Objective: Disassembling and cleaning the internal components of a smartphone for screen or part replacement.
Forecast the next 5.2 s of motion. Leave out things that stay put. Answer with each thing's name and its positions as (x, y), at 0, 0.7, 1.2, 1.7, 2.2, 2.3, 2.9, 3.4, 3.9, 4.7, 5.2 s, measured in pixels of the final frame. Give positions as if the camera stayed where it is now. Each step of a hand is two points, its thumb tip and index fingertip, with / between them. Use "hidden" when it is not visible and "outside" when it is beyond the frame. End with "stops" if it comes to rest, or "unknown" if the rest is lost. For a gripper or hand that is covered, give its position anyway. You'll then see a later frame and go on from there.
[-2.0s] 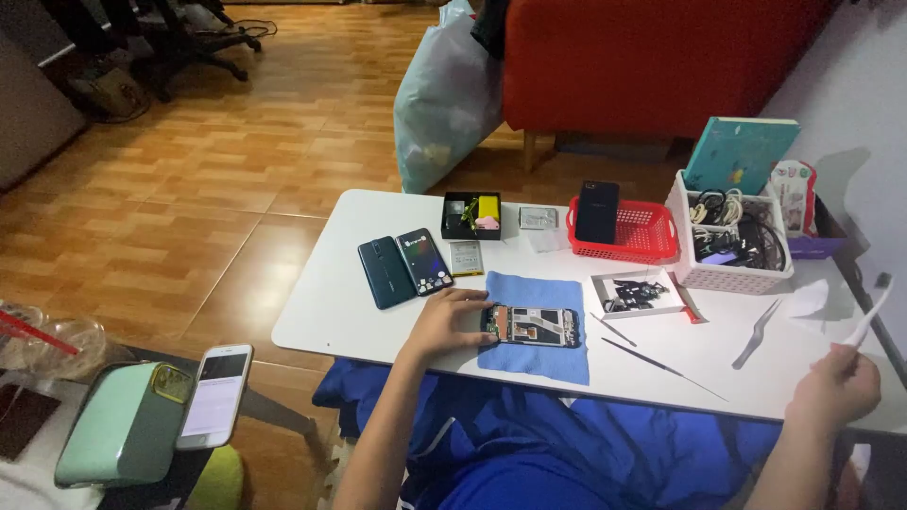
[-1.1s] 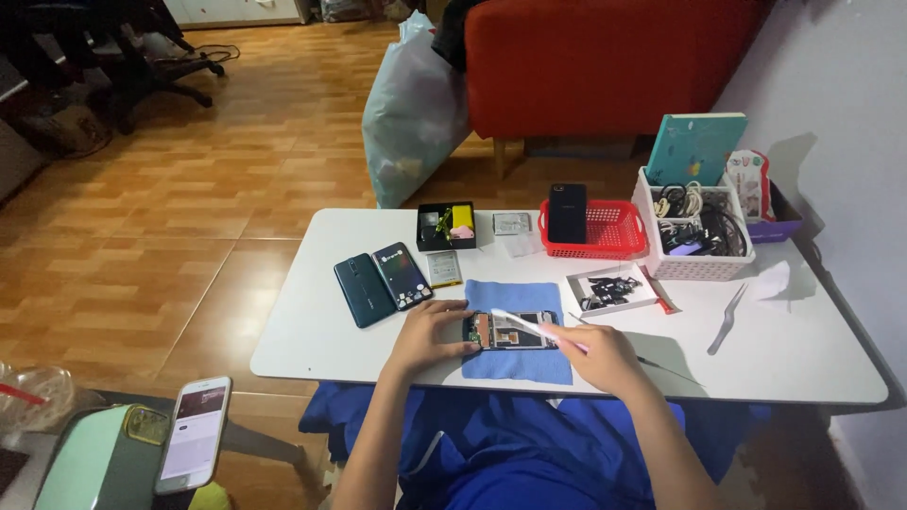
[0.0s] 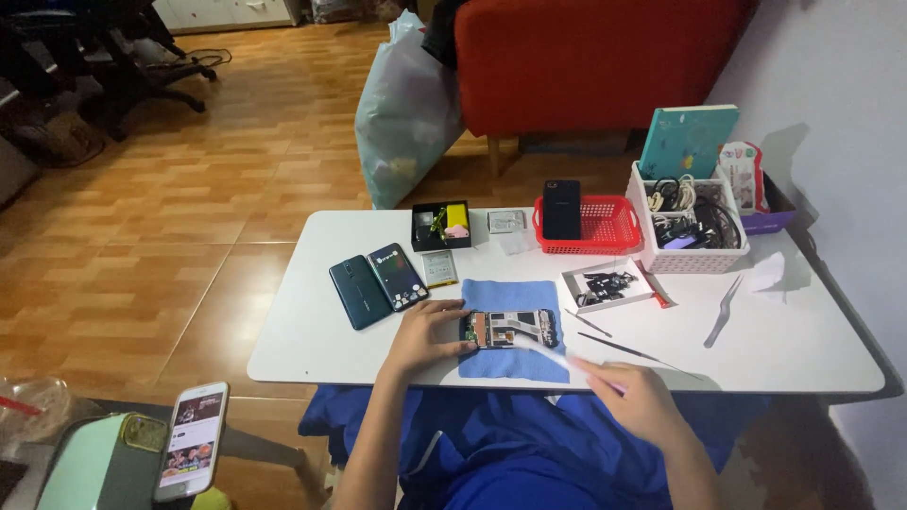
pink and white toothbrush: (570, 364) (535, 348) (528, 340) (526, 345) (520, 335) (518, 333) (512, 328) (526, 351) (585, 362) (591, 344) (591, 353)
right hand: (593, 382)/(572, 358) (560, 369)/(542, 345) (549, 358)/(533, 336) (551, 359)/(533, 346) (542, 348)/(528, 336) (541, 345)/(523, 334) (534, 339)/(516, 329) (550, 359)/(527, 347) (610, 378)/(590, 357) (613, 365)/(599, 341) (615, 374)/(596, 350)

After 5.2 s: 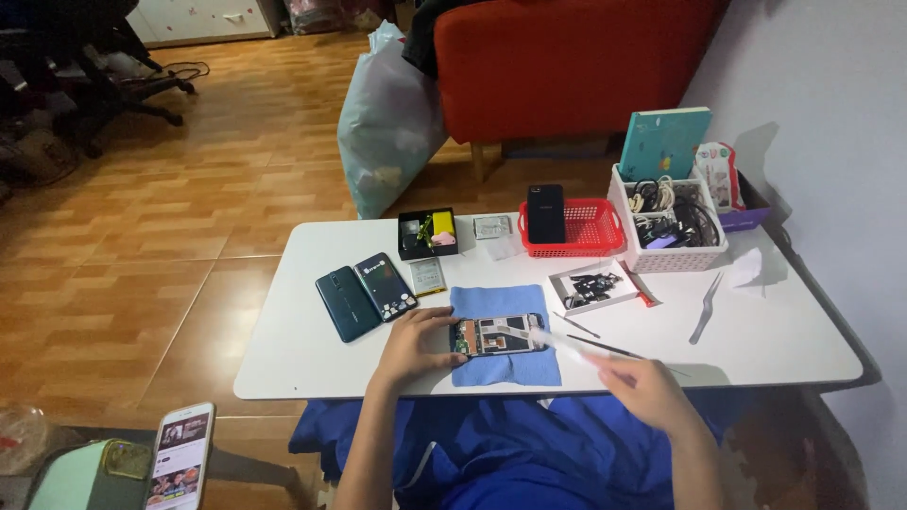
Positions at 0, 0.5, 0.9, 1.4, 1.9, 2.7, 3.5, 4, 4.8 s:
pink and white toothbrush: (581, 354) (558, 345) (524, 340) (515, 346) (508, 350) (516, 363) (580, 359) (587, 359) (523, 386)
right hand: (605, 374)/(586, 351) (580, 359)/(565, 338) (542, 355)/(527, 340) (534, 359)/(520, 343) (527, 358)/(511, 346) (538, 370)/(517, 358) (603, 378)/(585, 357) (607, 384)/(592, 360) (543, 402)/(524, 379)

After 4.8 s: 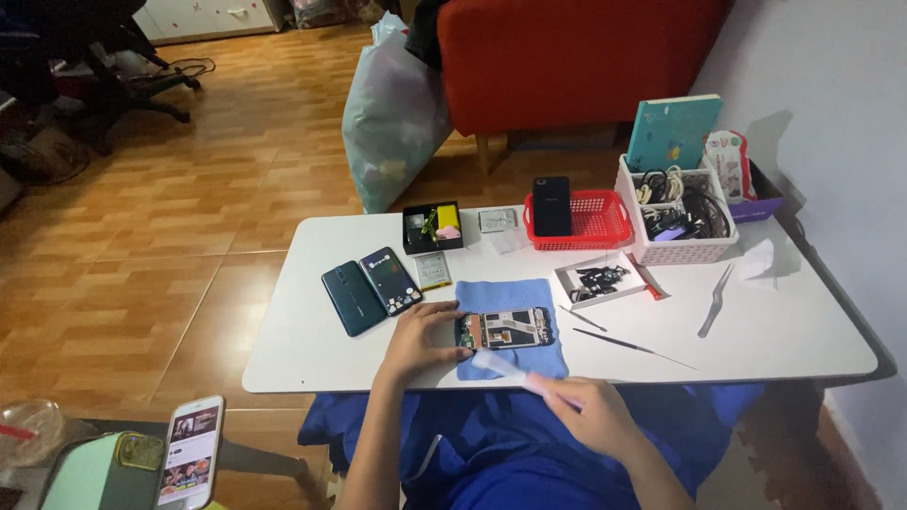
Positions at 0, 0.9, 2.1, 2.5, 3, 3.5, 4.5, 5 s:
pink and white toothbrush: (527, 380) (542, 346) (515, 363) (569, 351) (582, 348) (562, 347) (497, 354) (516, 352)
right hand: (548, 395)/(529, 372) (565, 367)/(550, 339) (537, 375)/(513, 360) (593, 374)/(573, 349) (603, 371)/(586, 351) (584, 364)/(567, 342) (516, 366)/(499, 348) (538, 370)/(518, 344)

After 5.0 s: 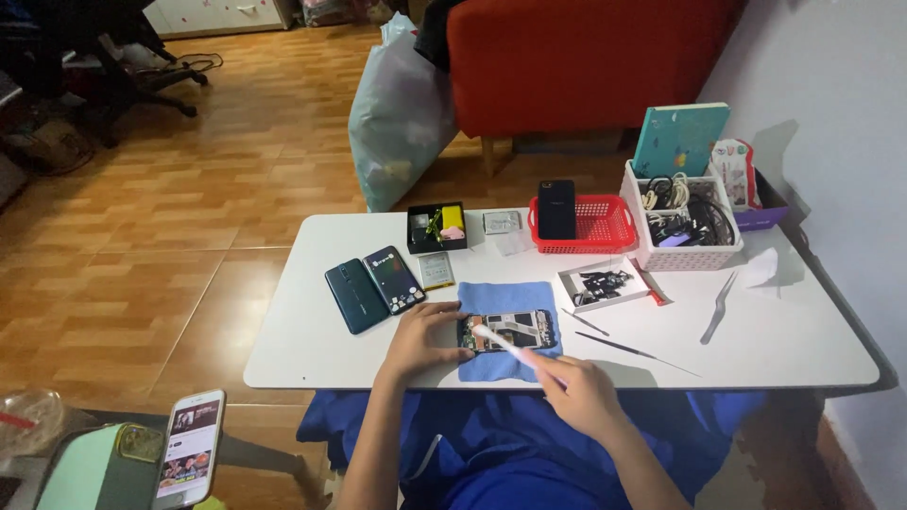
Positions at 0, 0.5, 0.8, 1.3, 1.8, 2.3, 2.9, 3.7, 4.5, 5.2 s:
pink and white toothbrush: (519, 354) (578, 358) (572, 361) (527, 356) (508, 348) (559, 341) (586, 356) (504, 353) (527, 358) (568, 346)
right hand: (540, 373)/(521, 346) (598, 382)/(583, 359) (595, 386)/(577, 359) (553, 374)/(534, 353) (530, 364)/(510, 338) (584, 363)/(569, 341) (608, 382)/(589, 355) (522, 373)/(506, 347) (548, 376)/(527, 352) (591, 371)/(573, 343)

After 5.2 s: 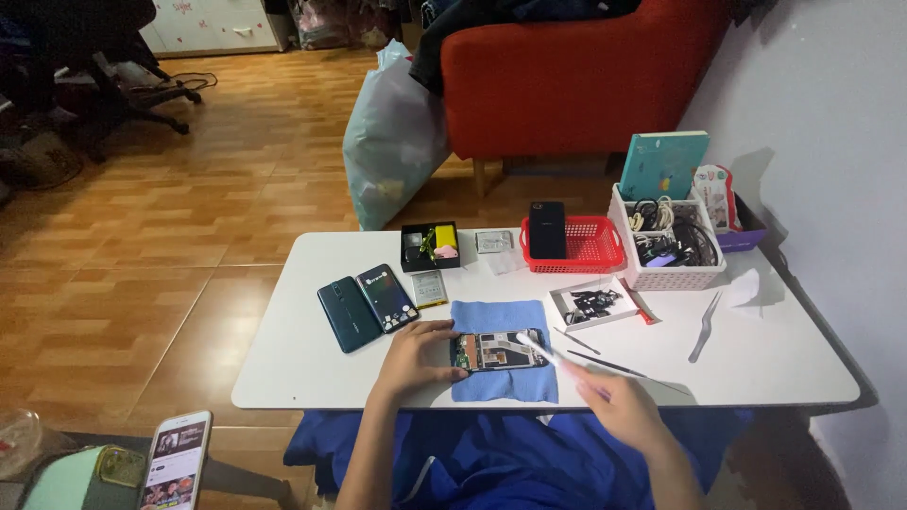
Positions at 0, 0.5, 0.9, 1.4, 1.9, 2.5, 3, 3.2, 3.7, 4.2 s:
pink and white toothbrush: (561, 364) (580, 364) (566, 373) (542, 340) (513, 376) (709, 308) (722, 275) (708, 275) (702, 268) (701, 268)
right hand: (583, 389)/(566, 361) (608, 389)/(588, 364) (590, 391)/(574, 369) (565, 367)/(554, 341) (535, 397)/(519, 370) (688, 324)/(711, 312) (696, 289)/(716, 284) (686, 291)/(699, 290) (679, 288)/(689, 288) (522, 357)/(518, 336)

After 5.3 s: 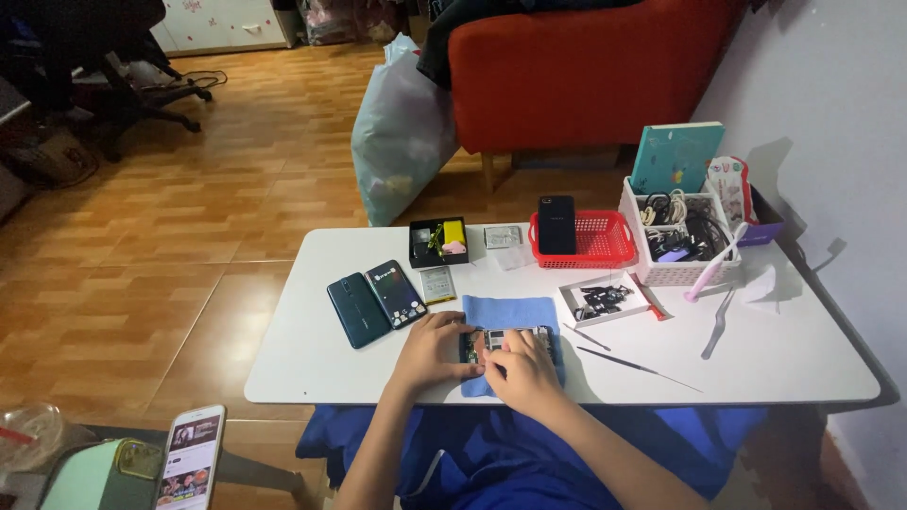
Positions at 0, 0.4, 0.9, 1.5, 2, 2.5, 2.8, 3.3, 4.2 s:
small black phone part: hidden hidden hidden hidden hidden hidden (588, 280) (566, 286) (506, 315)
left hand: (487, 373)/(474, 330) (483, 352)/(475, 327) (483, 354)/(476, 328) (481, 347)/(473, 330) (492, 347)/(476, 327) (489, 345)/(477, 329) (490, 344)/(477, 328) (497, 339)/(494, 315) (494, 314)/(492, 308)
right hand: (485, 358)/(494, 368) (495, 349)/(492, 353) (492, 360)/(490, 363) (512, 336)/(504, 335) (571, 324)/(573, 309) (594, 292)/(591, 283) (586, 275)/(585, 278) (577, 274)/(573, 279) (521, 325)/(514, 312)

